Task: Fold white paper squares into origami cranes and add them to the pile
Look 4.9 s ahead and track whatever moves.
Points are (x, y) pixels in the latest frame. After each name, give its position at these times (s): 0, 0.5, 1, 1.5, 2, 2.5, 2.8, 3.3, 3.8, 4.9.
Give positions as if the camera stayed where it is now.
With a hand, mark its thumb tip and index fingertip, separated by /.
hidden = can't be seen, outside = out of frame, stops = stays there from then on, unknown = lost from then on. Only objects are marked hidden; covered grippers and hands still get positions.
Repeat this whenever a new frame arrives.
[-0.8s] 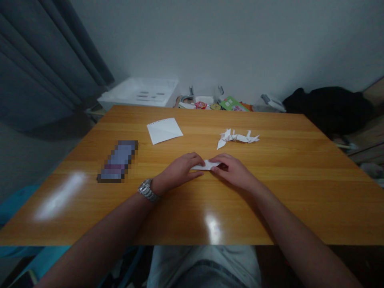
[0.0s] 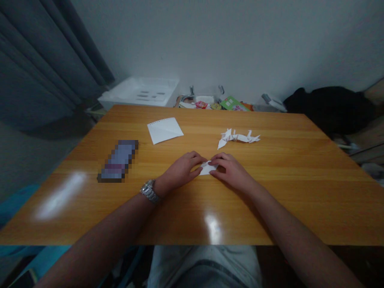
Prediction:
left hand: (203, 168)/(208, 163) (199, 167)/(205, 163) (200, 169)/(204, 164) (199, 172)/(205, 169) (199, 179)/(202, 173) (201, 180)/(203, 174) (201, 180)/(203, 174) (202, 172)/(204, 167) (203, 172)/(203, 169) (202, 161)/(200, 163)
right hand: (211, 171)/(208, 166) (212, 171)/(206, 167) (209, 176)/(210, 179) (210, 174)/(206, 177) (207, 181)/(207, 180) (206, 178)/(206, 180) (207, 175)/(206, 177) (209, 170)/(209, 173) (209, 169)/(206, 171) (209, 162)/(209, 165)

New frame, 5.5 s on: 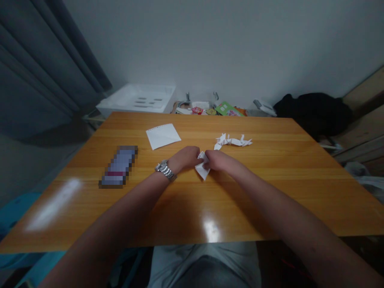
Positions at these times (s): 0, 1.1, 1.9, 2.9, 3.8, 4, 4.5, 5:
folded white origami paper: (203, 166) (203, 170) (201, 170) (202, 171) (202, 174) (202, 172) (202, 177) (204, 178)
left hand: (201, 160)/(197, 159) (199, 171)/(198, 168) (200, 164)/(199, 164) (202, 170)/(201, 165) (202, 166)/(200, 169) (201, 165)/(199, 168) (202, 169)/(200, 172) (203, 173)/(203, 171)
right hand: (207, 166)/(206, 162) (205, 166)/(204, 164) (203, 165)/(203, 167) (206, 166)/(205, 163) (206, 168)/(206, 165) (210, 165)/(209, 167) (208, 170)/(207, 172) (209, 169)/(209, 172)

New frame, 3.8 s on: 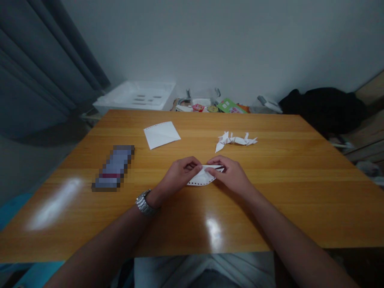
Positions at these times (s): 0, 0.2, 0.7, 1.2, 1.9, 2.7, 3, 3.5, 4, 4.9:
folded white origami paper: (203, 175) (202, 174) (203, 179) (205, 180) (208, 177) stops
left hand: (203, 167)/(201, 170) (202, 166)/(200, 169) (203, 171)/(201, 174) (204, 174)/(204, 172) (206, 176)/(206, 169) (203, 170)/(203, 164) (201, 166)/(200, 163) (201, 165)/(198, 163) stops
right hand: (208, 169)/(207, 166) (211, 166)/(211, 168) (210, 171)/(209, 173) (211, 170)/(210, 173) (210, 169)/(211, 173) (210, 170)/(212, 176) (208, 171)/(209, 175) stops

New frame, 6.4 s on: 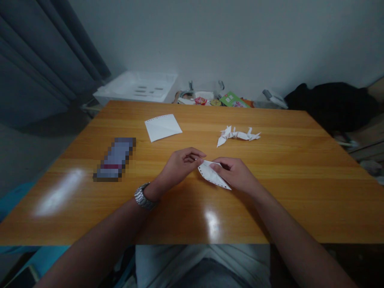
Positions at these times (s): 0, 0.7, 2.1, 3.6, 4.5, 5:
folded white origami paper: (212, 173) (211, 175) (207, 175) (209, 165) (208, 170) (209, 169)
left hand: (204, 161)/(205, 158) (206, 164)/(204, 166) (204, 168)/(203, 169) (206, 165)/(201, 160) (206, 166)/(205, 164) (208, 164)/(208, 162)
right hand: (211, 165)/(209, 171) (212, 166)/(213, 176) (216, 167)/(216, 173) (213, 162)/(207, 159) (210, 166)/(204, 166) (212, 163)/(207, 162)

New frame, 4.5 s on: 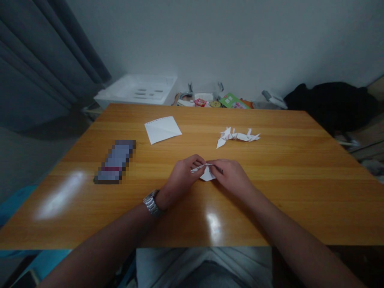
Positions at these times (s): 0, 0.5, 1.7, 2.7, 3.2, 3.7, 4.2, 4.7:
folded white origami paper: (208, 172) (209, 171) (209, 163) (206, 165) (205, 172) (205, 175) (205, 178) (203, 180)
left hand: (206, 167)/(205, 166) (208, 166)/(208, 164) (206, 163)/(207, 157) (205, 160)/(202, 162) (208, 165)/(204, 166) (209, 167)/(206, 167) (210, 168)/(207, 169) (210, 168)/(206, 171)
right hand: (210, 167)/(204, 168) (212, 165)/(207, 164) (216, 163)/(210, 156) (214, 161)/(212, 156) (213, 163)/(212, 159) (212, 162)/(211, 162) (212, 163)/(207, 165) (210, 165)/(209, 167)

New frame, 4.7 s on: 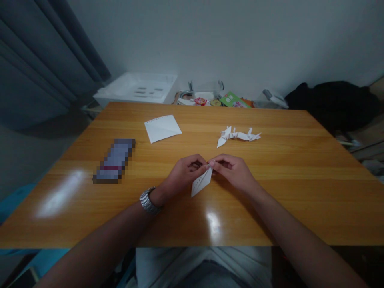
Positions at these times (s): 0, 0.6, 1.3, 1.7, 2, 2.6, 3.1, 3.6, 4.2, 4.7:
folded white origami paper: (203, 179) (203, 180) (203, 168) (205, 171) (206, 170) (208, 166) (209, 163) (208, 165) (206, 170) (207, 168)
left hand: (210, 167)/(206, 170) (210, 167)/(207, 170) (205, 161)/(203, 164) (206, 165)/(205, 166) (207, 164)/(206, 165) (204, 164)/(203, 166) (207, 166)/(205, 162) (203, 162)/(202, 163) (205, 163)/(203, 166) (204, 165)/(204, 159)
right hand: (210, 164)/(209, 166) (213, 160)/(211, 168) (215, 157)/(216, 160) (212, 162)/(212, 165) (214, 159)/(214, 163) (215, 161)/(214, 162) (216, 157)/(215, 160) (213, 161)/(212, 163) (210, 164)/(210, 169) (212, 162)/(211, 167)

